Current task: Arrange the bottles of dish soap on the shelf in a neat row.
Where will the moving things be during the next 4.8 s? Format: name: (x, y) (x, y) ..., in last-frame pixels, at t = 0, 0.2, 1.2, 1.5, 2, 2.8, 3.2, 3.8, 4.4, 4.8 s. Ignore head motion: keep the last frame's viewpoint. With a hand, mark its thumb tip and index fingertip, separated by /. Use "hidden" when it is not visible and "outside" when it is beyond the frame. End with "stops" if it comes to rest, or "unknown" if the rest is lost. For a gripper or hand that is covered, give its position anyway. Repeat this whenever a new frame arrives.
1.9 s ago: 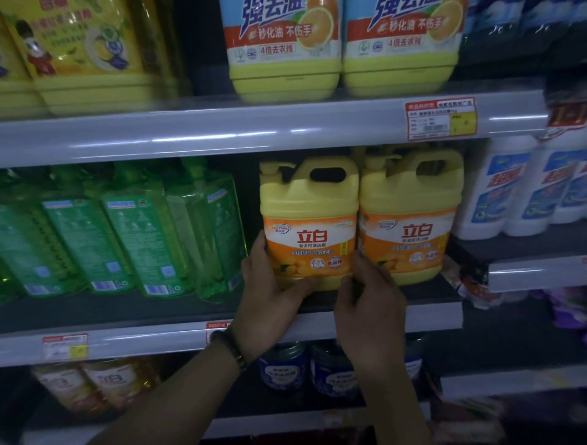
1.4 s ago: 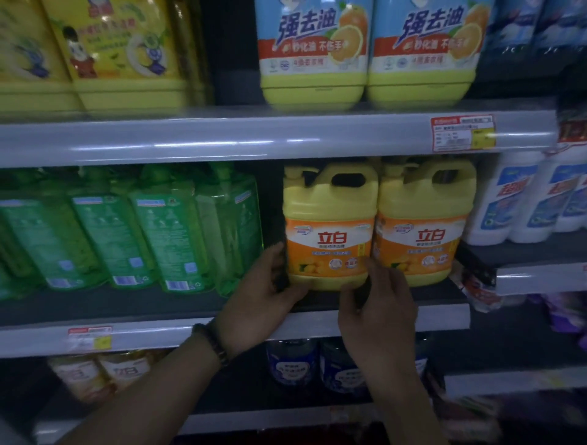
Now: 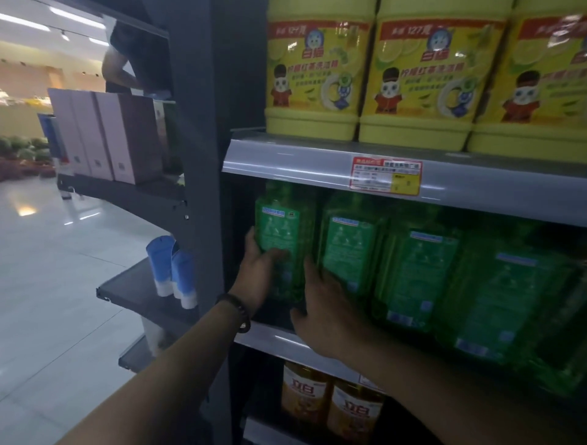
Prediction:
green dish soap bottle: (350, 252) (350, 252) (350, 252) (350, 252) (350, 252) (350, 252) (348, 259) (343, 261) (348, 260) (356, 264)
left hand: (285, 252)/(269, 227) (282, 263)/(275, 234) (267, 285)/(267, 262) (274, 277)/(275, 257) (280, 261)/(294, 256) (321, 302)/(315, 279) (345, 296)/(331, 255) (328, 291)/(310, 270) (307, 283)/(319, 304) (322, 253)/(334, 250)
right hand: (290, 305)/(309, 249) (279, 322)/(310, 252) (290, 293)/(301, 292) (290, 307)/(288, 290) (292, 310)/(301, 265) (346, 315)/(363, 289) (349, 320)/(376, 286) (344, 319)/(368, 291) (309, 300)/(357, 296) (350, 326)/(367, 299)

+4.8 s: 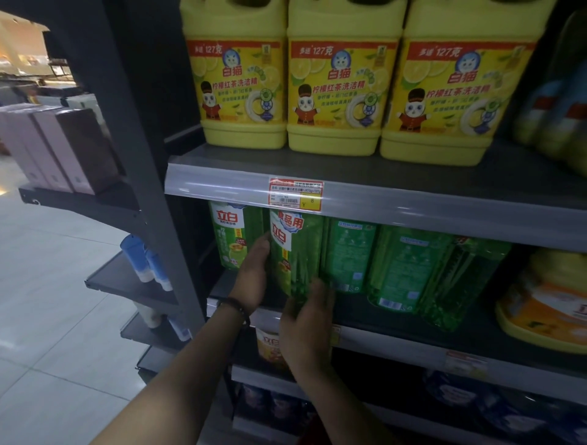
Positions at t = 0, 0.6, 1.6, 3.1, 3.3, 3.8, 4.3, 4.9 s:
green dish soap bottle: (295, 251) (286, 244) stops
green dish soap bottle: (349, 255) (349, 255) (349, 255) (338, 259) (341, 262) (348, 261) (343, 253) (346, 252)
left hand: (269, 243)/(282, 237) (279, 272)/(273, 238) (322, 272)/(327, 241) (315, 295)/(316, 260) (323, 278)/(338, 249) (335, 284)/(342, 248) (343, 284)/(337, 250) (322, 248)/(329, 248)
right hand: (294, 299)/(308, 277) (296, 294)/(311, 253) (359, 298)/(371, 269) (330, 292)/(343, 270) (333, 318)/(350, 274) (329, 317)/(361, 261) (341, 284)/(353, 242) (342, 289)/(354, 240)

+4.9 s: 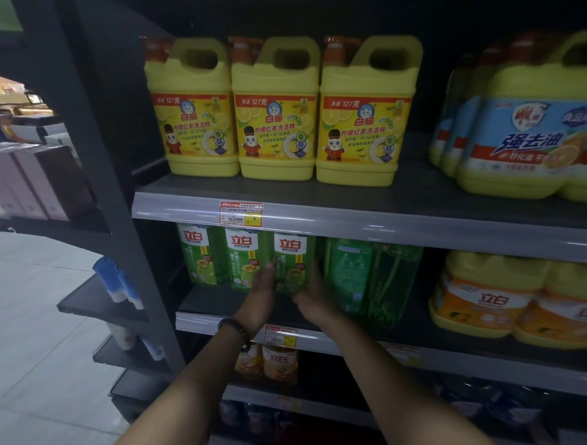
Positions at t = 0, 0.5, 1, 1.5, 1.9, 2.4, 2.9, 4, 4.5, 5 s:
green dish soap bottle: (349, 273) (349, 273) (350, 275) (345, 280) (344, 279) (338, 279) (334, 282) (198, 268) (191, 266) (189, 266)
left hand: (272, 259)/(282, 259) (327, 290)/(318, 281) (346, 279)/(347, 260) (329, 295)/(341, 286) (325, 314)/(335, 293) (322, 293)/(327, 267) (317, 305)/(324, 274) (200, 315)/(189, 278) (198, 319)/(180, 283) (273, 319)/(277, 299)
right hand: (294, 295)/(304, 251) (347, 315)/(362, 288) (351, 313)/(364, 279) (336, 321)/(367, 277) (313, 320)/(349, 275) (317, 303)/(334, 288) (340, 311)/(348, 293) (207, 327)/(219, 272) (198, 319)/(208, 268) (319, 318)/(322, 300)

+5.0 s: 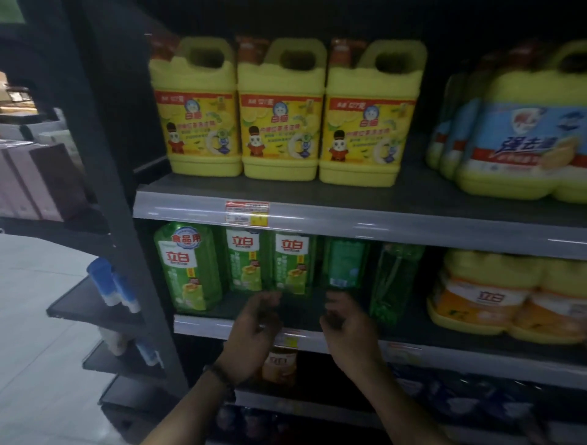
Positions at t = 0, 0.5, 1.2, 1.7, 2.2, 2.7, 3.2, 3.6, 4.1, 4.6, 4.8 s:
green dish soap bottle: (395, 283) (396, 282) (398, 280) (388, 284) (356, 285) (292, 276) (245, 273) (241, 272) stops
left hand: (277, 319)/(280, 299) (359, 296)/(366, 269) (379, 307)/(388, 283) (382, 297)/(378, 269) (355, 311)/(353, 276) (301, 319)/(274, 270) (235, 323)/(224, 274) (235, 319)/(211, 273) (255, 326)/(248, 295) (327, 340)/(326, 311) (326, 337)/(328, 310)
right hand: (322, 317)/(324, 299) (386, 316)/(418, 286) (379, 306)/(405, 288) (387, 305)/(391, 291) (362, 305)/(365, 306) (296, 309)/(297, 294) (255, 299)/(261, 288) (252, 300)/(257, 290) (287, 285)/(289, 282) (340, 292)/(360, 278) (341, 283)/(352, 270)

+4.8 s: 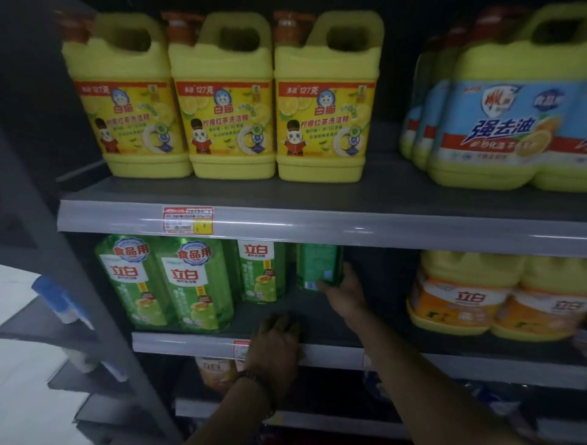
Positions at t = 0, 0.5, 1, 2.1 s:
green dish soap bottle: (319, 267) (322, 273) (323, 287) (291, 288)
left hand: (299, 348)/(301, 317) (302, 350)/(300, 321) (331, 317)/(320, 302) (272, 316)/(263, 316)
right hand: (316, 286)/(328, 271) (316, 297)/(330, 282) (317, 339)/(332, 327) (300, 323)/(310, 298)

